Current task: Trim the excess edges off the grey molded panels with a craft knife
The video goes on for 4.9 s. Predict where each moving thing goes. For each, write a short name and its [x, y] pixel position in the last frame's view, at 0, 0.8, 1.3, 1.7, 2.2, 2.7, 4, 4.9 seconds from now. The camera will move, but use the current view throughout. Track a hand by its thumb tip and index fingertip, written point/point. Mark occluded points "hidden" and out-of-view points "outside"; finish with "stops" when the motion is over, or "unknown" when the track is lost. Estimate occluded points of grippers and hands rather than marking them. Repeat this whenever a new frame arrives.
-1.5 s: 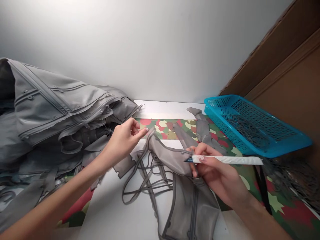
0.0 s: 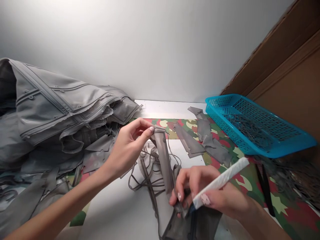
craft knife with white wrapped handle: [218, 184] [251, 169] [234, 171] [234, 172] [237, 173] [238, 177] [217, 198] [240, 197]
grey molded panel with trailing edge strips: [178, 197] [179, 196] [182, 193] [183, 193] [182, 194] [183, 194] [183, 198] [185, 194]
left hand: [156, 128]/[155, 132] [168, 143]/[164, 150] [174, 147]/[168, 154] [172, 148]/[170, 156] [181, 159]/[175, 167] [179, 157]/[174, 168] [181, 164]/[174, 176] [181, 163]/[179, 164]
right hand: [204, 199]/[198, 203] [215, 156]/[214, 163] [199, 163]/[195, 169] [196, 162]/[195, 168] [196, 161]/[195, 167] [193, 162]/[192, 166] [191, 168]/[186, 169] [193, 159]/[189, 161]

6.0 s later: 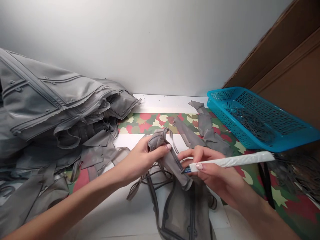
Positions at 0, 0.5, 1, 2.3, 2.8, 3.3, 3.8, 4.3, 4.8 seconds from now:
craft knife with white wrapped handle: [228, 162] [226, 161] [226, 160] [233, 166] [238, 191] [211, 196] [226, 195] [223, 195] [240, 188]
left hand: [173, 146]/[166, 151] [180, 167]/[174, 160] [175, 163]/[171, 165] [174, 166]/[169, 171] [173, 164]/[168, 168] [178, 165]/[169, 166] [175, 161]/[175, 161] [176, 166]/[172, 167] [173, 161]/[170, 161]
right hand: [196, 162]/[198, 170] [189, 160]/[195, 167] [190, 158]/[195, 166] [187, 162]/[192, 172] [183, 167]/[182, 176] [188, 169]/[181, 171] [186, 166]/[183, 169] [189, 167]/[183, 169] [187, 164]/[188, 171]

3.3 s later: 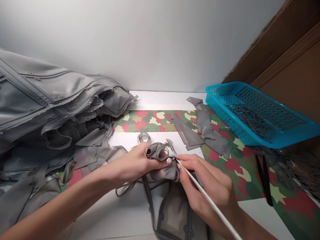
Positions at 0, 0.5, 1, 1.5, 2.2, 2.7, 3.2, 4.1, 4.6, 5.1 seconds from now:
craft knife with white wrapped handle: [207, 198] [224, 197] [220, 197] [238, 191] [232, 169] [237, 174] [236, 189] [239, 190] [229, 163] [235, 168]
left hand: [173, 165]/[164, 167] [171, 161]/[171, 161] [172, 166]/[167, 168] [168, 161]/[166, 161] [171, 163]/[166, 165] [171, 162]/[165, 165] [168, 165]/[167, 170] [167, 161]/[164, 165] [163, 164]/[164, 165] [163, 163]/[160, 166]
right hand: [184, 170]/[177, 172] [182, 166]/[179, 170] [185, 167]/[179, 170] [183, 164]/[183, 172] [186, 156]/[187, 163] [186, 157]/[187, 165] [186, 160]/[183, 165] [186, 160]/[183, 165] [189, 153]/[195, 165] [186, 154]/[190, 164]

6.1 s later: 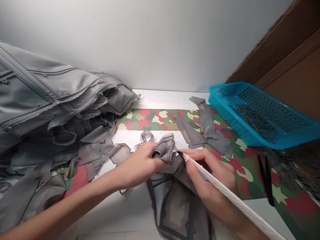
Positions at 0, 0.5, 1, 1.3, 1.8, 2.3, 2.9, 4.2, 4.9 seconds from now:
craft knife with white wrapped handle: [226, 193] [238, 194] [238, 191] [239, 192] [240, 182] [237, 189] [245, 194] [229, 158] [246, 159]
grey molded panel with trailing edge strips: [177, 186] [177, 187] [178, 186] [178, 185] [178, 185] [177, 186] [177, 186] [180, 179] [188, 184]
left hand: [167, 163]/[170, 163] [179, 155]/[174, 155] [179, 157]/[175, 157] [178, 158]/[173, 158] [173, 152]/[170, 156] [173, 151]/[171, 154] [169, 139]/[170, 141] [177, 169]/[182, 169] unknown
right hand: [188, 161]/[184, 162] [189, 160]/[185, 161] [189, 158]/[184, 158] [189, 159]/[185, 160] [190, 156]/[184, 158] [189, 160]/[183, 159] [188, 165]/[185, 170] [197, 151]/[200, 156] [213, 146]/[218, 152]

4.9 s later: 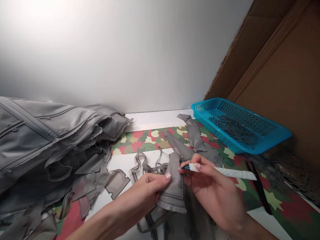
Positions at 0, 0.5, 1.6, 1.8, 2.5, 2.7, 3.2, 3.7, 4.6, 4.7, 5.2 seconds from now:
craft knife with white wrapped handle: [219, 172] [215, 178] [225, 191] [228, 201] [207, 204] [208, 205] [199, 208] [212, 203] [224, 194] [225, 191] [230, 198]
grey molded panel with trailing edge strips: [178, 203] [173, 199] [171, 198] [171, 199] [173, 199] [172, 200] [171, 201] [172, 199] [174, 203] stops
right hand: [195, 163]/[198, 168] [185, 173]/[186, 181] [182, 171]/[181, 180] [182, 176]/[179, 184] [184, 179]/[179, 180] [182, 180]/[178, 181] [179, 184]/[173, 185] [185, 172]/[182, 174] [181, 169]/[180, 175] [181, 170]/[181, 179] [190, 182]/[188, 189]

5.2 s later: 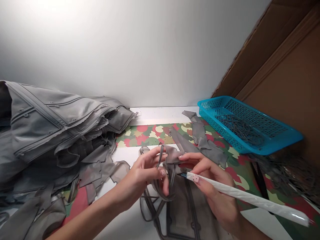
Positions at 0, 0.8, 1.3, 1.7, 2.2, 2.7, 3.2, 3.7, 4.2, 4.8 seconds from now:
craft knife with white wrapped handle: [238, 193] [230, 150] [193, 163] [187, 171] [191, 165] [196, 166] [201, 198] [190, 176] [196, 177] [194, 176]
grey molded panel with trailing edge strips: [179, 195] [178, 193] [174, 193] [170, 188] [162, 178] [162, 185] [161, 193] [157, 198] stops
left hand: [169, 172]/[174, 158] [151, 161]/[145, 178] [137, 165]/[144, 163] [136, 168]/[140, 175] [118, 149]/[122, 157] [129, 180]/[137, 194] [154, 180]/[152, 186] [150, 173]/[153, 177] [154, 180]/[156, 186] [155, 182]/[153, 189]
right hand: [196, 176]/[193, 182] [205, 141]/[207, 143] [167, 166]/[171, 171] [162, 177]/[167, 181] [170, 172]/[173, 176] [178, 167]/[182, 171] [161, 201]/[164, 209] [170, 178]/[171, 184] [168, 175]/[170, 183] [167, 174]/[172, 181]

